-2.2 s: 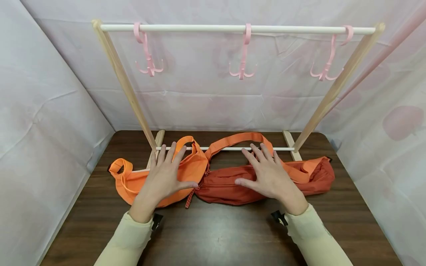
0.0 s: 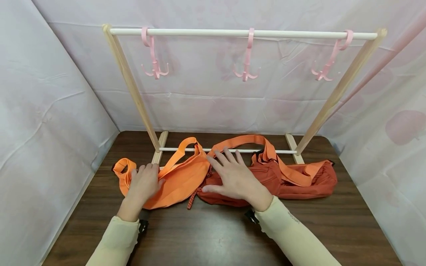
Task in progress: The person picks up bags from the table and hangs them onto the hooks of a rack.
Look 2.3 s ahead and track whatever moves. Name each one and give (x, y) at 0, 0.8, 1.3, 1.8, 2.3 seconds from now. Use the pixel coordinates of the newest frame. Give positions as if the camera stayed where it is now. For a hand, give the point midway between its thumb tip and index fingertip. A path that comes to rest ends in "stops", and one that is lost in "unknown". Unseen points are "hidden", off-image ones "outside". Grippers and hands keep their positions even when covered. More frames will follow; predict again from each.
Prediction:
bright orange waist bag with white zipper: (168, 185) (166, 186) (164, 188) (163, 190) (163, 193)
left hand: (159, 179) (151, 168) (154, 161) (154, 154) (149, 146)
right hand: (203, 172) (190, 172) (178, 165) (165, 156) (165, 144)

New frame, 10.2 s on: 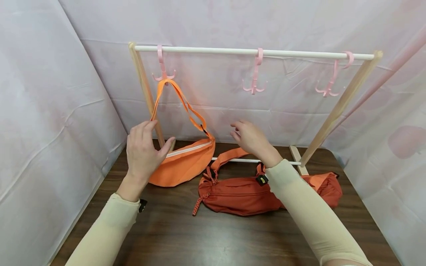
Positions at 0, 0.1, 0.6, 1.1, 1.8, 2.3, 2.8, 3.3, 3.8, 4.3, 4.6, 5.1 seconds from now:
left hand: (162, 130) (164, 131) (183, 137) (200, 145) (216, 152) (224, 154) (227, 158) (224, 162) (221, 158) stops
right hand: (228, 129) (230, 131) (241, 136) (248, 138) (257, 139) (259, 142) (259, 147) (259, 150) (262, 144) (260, 140) (260, 136) (261, 136)

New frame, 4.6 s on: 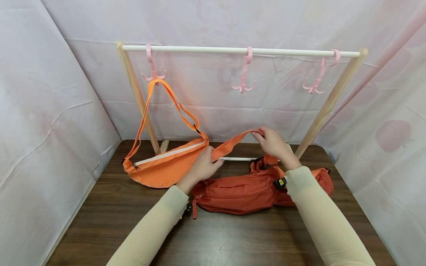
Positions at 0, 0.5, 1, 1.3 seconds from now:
left hand: (219, 157) (216, 157) (210, 146) (208, 144)

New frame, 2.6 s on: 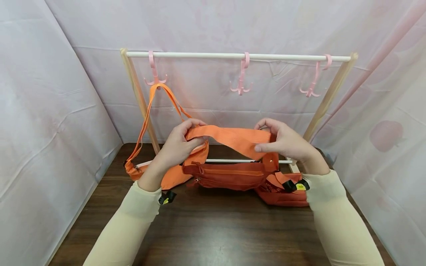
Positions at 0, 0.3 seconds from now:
left hand: (206, 133) (209, 126)
right hand: (255, 141) (245, 149)

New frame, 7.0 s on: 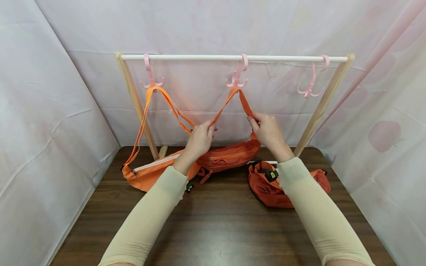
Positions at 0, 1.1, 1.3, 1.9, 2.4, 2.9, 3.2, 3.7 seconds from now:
left hand: (216, 125) (212, 132) (212, 134) (208, 137) (212, 145) (221, 158) (227, 166) (230, 172)
right hand: (247, 118) (261, 126) (264, 130) (273, 144) (280, 159) (284, 176) (283, 183) (285, 185)

